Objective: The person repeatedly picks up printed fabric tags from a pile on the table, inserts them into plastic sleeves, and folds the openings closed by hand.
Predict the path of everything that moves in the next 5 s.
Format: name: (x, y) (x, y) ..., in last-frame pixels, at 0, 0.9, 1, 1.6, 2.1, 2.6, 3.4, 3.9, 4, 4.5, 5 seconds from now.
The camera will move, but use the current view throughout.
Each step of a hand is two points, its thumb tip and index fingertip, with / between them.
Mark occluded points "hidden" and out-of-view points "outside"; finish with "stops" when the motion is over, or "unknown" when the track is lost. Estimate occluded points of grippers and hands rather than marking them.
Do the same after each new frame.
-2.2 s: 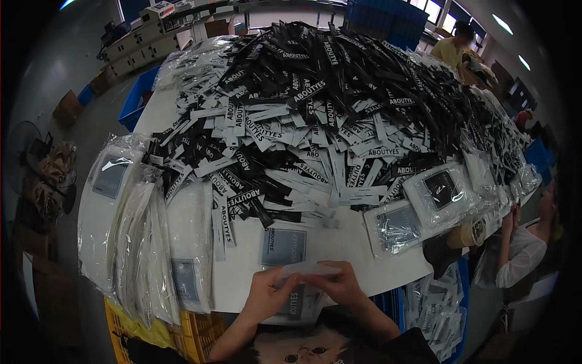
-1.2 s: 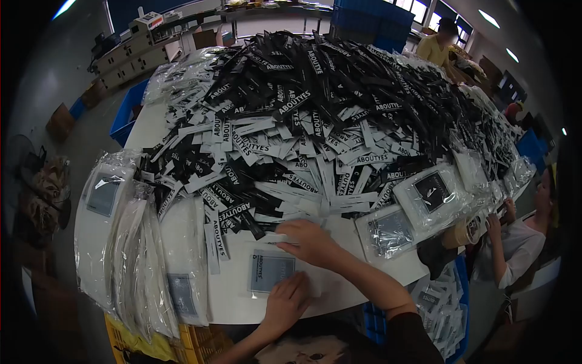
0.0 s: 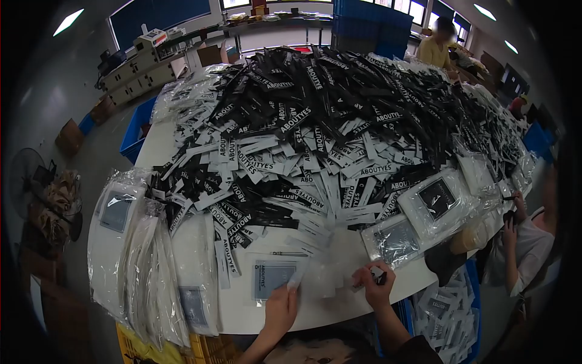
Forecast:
frosted plastic sleeve with blue-grey print: (293, 278) (288, 300) (278, 308) (270, 299) (292, 303) (287, 307) (272, 307) (274, 307) (281, 320) (280, 319) (287, 323)
pair of black and white ABOUTYES fabric tags: (379, 278) (332, 303) (315, 315) (320, 315) (363, 294) (342, 288) (333, 289) (325, 294) (323, 299) (321, 299) (299, 327)
left hand: (294, 294)/(293, 290) (311, 324)/(308, 303) (303, 317)/(298, 310) (295, 317)/(288, 302) (315, 317)/(290, 282) (314, 321)/(292, 283) (312, 319)/(288, 284) (299, 310)/(282, 286) (287, 308)/(280, 297) (282, 303)/(283, 304) (290, 309)/(290, 308)
right hand: (361, 271)/(364, 273) (315, 309)/(319, 309) (303, 320)/(303, 313) (312, 312)/(304, 292) (340, 295)/(337, 289) (343, 280)/(331, 278) (336, 280)/(324, 277) (320, 291)/(307, 286) (314, 298)/(303, 293) (325, 285)/(320, 283) (318, 316)/(313, 314)

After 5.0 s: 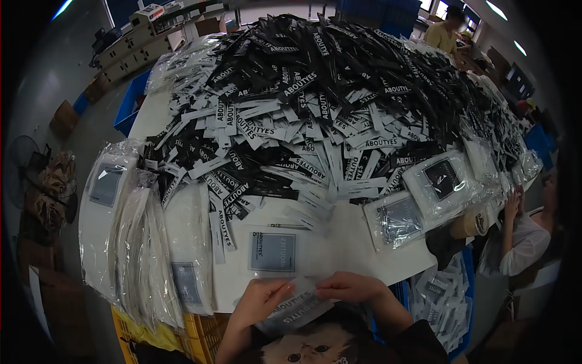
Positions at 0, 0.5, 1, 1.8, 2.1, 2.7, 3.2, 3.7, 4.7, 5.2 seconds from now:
frosted plastic sleeve with blue-grey print: (296, 308) (286, 293) (308, 293) (430, 293) hidden hidden hidden hidden hidden hidden
pair of black and white ABOUTYES fabric tags: (298, 307) (286, 304) (308, 299) hidden hidden hidden hidden hidden hidden hidden
frosted plastic sleeve with blue-grey print: (288, 252) (288, 252) (288, 252) (288, 252) (288, 252) (288, 252) (288, 252) (289, 243) (279, 272) (269, 271)
pair of black and white ABOUTYES fabric tags: hidden hidden hidden hidden hidden hidden (283, 184) (375, 250) (311, 279) (316, 288)
left hand: (290, 287)/(289, 286) (284, 281)/(283, 279) (298, 280)/(300, 277) (295, 265)/(295, 255) (301, 269)/(302, 258) (313, 277)/(306, 256) (304, 268)/(298, 251) (298, 261)/(296, 249) (290, 288)/(287, 279) (284, 296)/(274, 284)
right hand: (319, 295)/(312, 293) (310, 281)/(305, 281) (318, 279)/(316, 277) (419, 288)/(437, 278) (429, 306)/(439, 299) (302, 222)/(298, 211) (283, 191)/(287, 184) (375, 234)/(372, 241) (295, 297)/(293, 276) (305, 290)/(303, 273)

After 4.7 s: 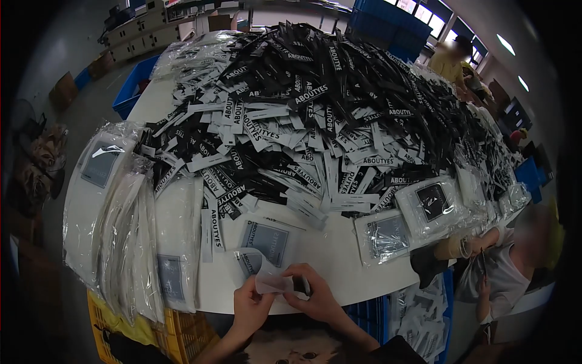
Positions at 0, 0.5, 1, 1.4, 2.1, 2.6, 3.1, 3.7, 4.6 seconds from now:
frosted plastic sleeve with blue-grey print: (266, 276) (257, 274) (276, 287) (276, 293) (283, 313) (283, 318) (292, 298) (398, 307) hidden
pair of black and white ABOUTYES fabric tags: (301, 285) (306, 294) (356, 271) (319, 282) (291, 310) (277, 326) (293, 312) hidden hidden
left hand: (278, 293)/(276, 283) (273, 299)/(264, 287) (301, 304)/(284, 266) (309, 312)/(297, 268) (280, 301)/(278, 299) (286, 302)/(283, 301) (294, 302)/(289, 298) (304, 283)/(302, 267) (292, 284)/(292, 264)
right hand: (283, 302)/(283, 280) (294, 296)/(294, 278) (348, 273)/(345, 263) (314, 279)/(300, 270) (308, 293)/(298, 296) (300, 311)/(295, 312) (301, 303)/(304, 300) (398, 304)/(399, 294) (277, 202)/(283, 196)

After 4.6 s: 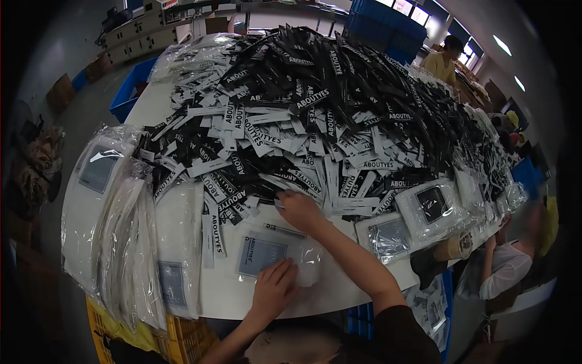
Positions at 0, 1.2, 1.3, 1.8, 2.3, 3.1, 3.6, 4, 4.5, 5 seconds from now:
frosted plastic sleeve with blue-grey print: (277, 259) (284, 266) (286, 272) (267, 284) (260, 285) (285, 296) (287, 299) (287, 296) (283, 321) (293, 306)
pair of black and white ABOUTYES fabric tags: (281, 202) (362, 285) (353, 287) (310, 301) (304, 302) (365, 273) (354, 280) (328, 288) (286, 322) (287, 321)
left hand: (295, 288)/(295, 268) (286, 291)/(286, 278) (295, 299)/(299, 285) (285, 301)/(283, 294) (277, 306)/(271, 294) (310, 307)/(299, 270) (310, 311)/(296, 271) (311, 309)/(300, 271) (282, 301)/(281, 298) (287, 297)/(286, 294)
right hand: (278, 207)/(284, 200) (344, 278)/(344, 287) (334, 280)/(334, 289) (294, 311)/(292, 290) (295, 303)/(294, 280) (360, 271)/(355, 258) (371, 273)/(361, 264) (321, 282)/(311, 272) (310, 312)/(304, 310) (305, 301)/(299, 298)

